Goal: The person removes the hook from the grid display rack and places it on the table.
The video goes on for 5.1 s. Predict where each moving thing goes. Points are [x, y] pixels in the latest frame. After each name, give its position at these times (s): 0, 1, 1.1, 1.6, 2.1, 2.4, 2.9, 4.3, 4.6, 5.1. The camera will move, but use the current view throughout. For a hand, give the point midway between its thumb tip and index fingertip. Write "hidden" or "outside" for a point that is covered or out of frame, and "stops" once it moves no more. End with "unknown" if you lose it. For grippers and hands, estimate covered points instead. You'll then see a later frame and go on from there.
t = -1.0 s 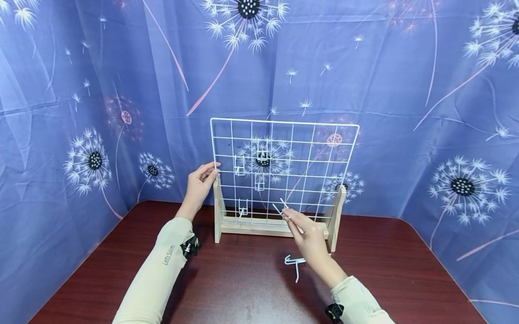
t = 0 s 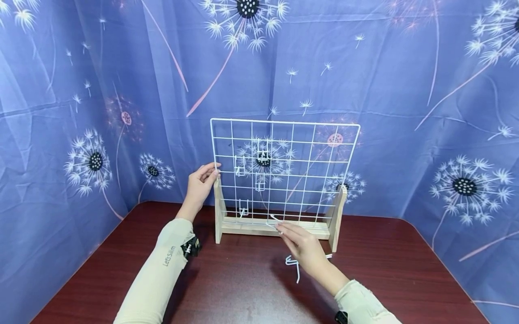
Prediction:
white metal hook: [276, 225] [271, 236] [271, 237] [268, 242] [264, 248] [265, 251] [265, 254] [263, 257] stops
right hand: [280, 230] [275, 241] [274, 243] [272, 249] [268, 255] [269, 258] [269, 260] [267, 270] stops

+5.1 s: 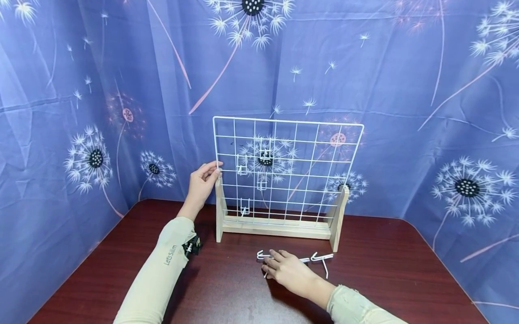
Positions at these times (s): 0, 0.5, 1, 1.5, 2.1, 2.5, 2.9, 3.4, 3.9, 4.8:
right hand: [269, 272] [267, 270] [266, 257] [265, 236] [272, 211] [272, 198] [271, 192] [266, 186] [263, 185] [262, 186]

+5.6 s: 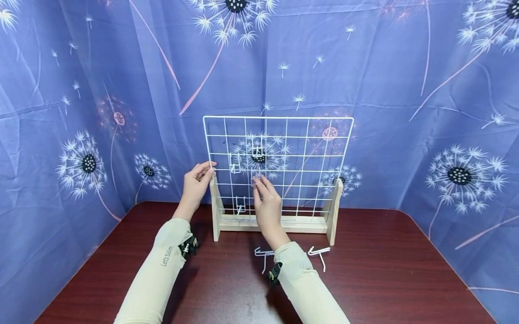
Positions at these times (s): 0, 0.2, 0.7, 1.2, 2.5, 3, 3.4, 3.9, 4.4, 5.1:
white metal hook: [256, 178] [256, 177] [257, 176] [260, 179] [253, 200] [245, 213] [240, 224] [237, 231] [236, 237] [236, 246]
right hand: [256, 181] [257, 180] [258, 180] [261, 185] [258, 206] [250, 220] [246, 231] [243, 239] [241, 243] [240, 251]

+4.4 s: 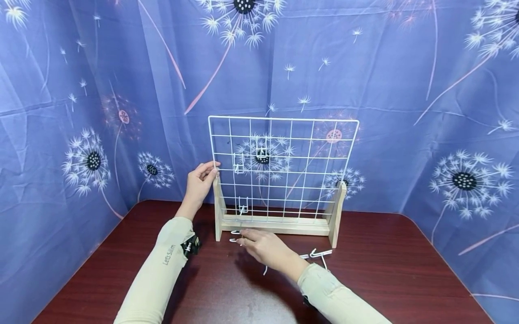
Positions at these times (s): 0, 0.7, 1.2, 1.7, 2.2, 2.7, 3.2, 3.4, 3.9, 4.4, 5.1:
white metal hook: [239, 238] [239, 246] [239, 250] [237, 252] [237, 255] stops
right hand: [243, 243] [242, 252] [243, 256] [244, 260] [242, 263] [244, 259] [254, 251] [256, 251] [261, 219] [272, 181] [270, 155]

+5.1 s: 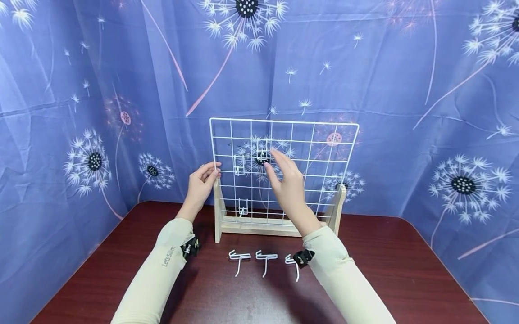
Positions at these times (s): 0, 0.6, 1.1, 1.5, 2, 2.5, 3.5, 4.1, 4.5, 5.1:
white metal hook: [261, 152] [261, 152] [262, 151] [262, 150] [262, 145] [261, 148] [269, 165] [282, 174] [290, 182] [301, 196]
right hand: [271, 157] [263, 151] [263, 151] [263, 150] [262, 147] [261, 151] [271, 169] [285, 180] [294, 189] [305, 204]

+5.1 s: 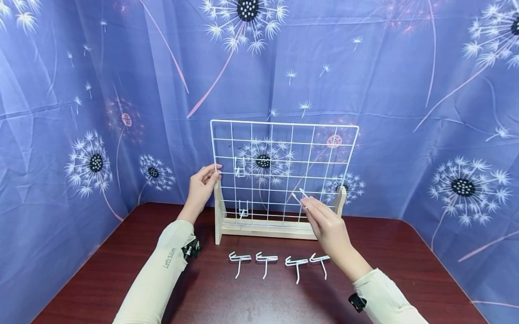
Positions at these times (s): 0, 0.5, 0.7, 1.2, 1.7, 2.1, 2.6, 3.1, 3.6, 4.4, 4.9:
white metal hook: [301, 198] [307, 208] [309, 211] [314, 222] [313, 235] [313, 242] [313, 255] [313, 266] [313, 272] [312, 276] [311, 277]
right hand: [306, 206] [312, 217] [314, 221] [320, 231] [321, 244] [321, 253] [322, 267] [322, 277] [322, 283] [320, 288] [320, 293]

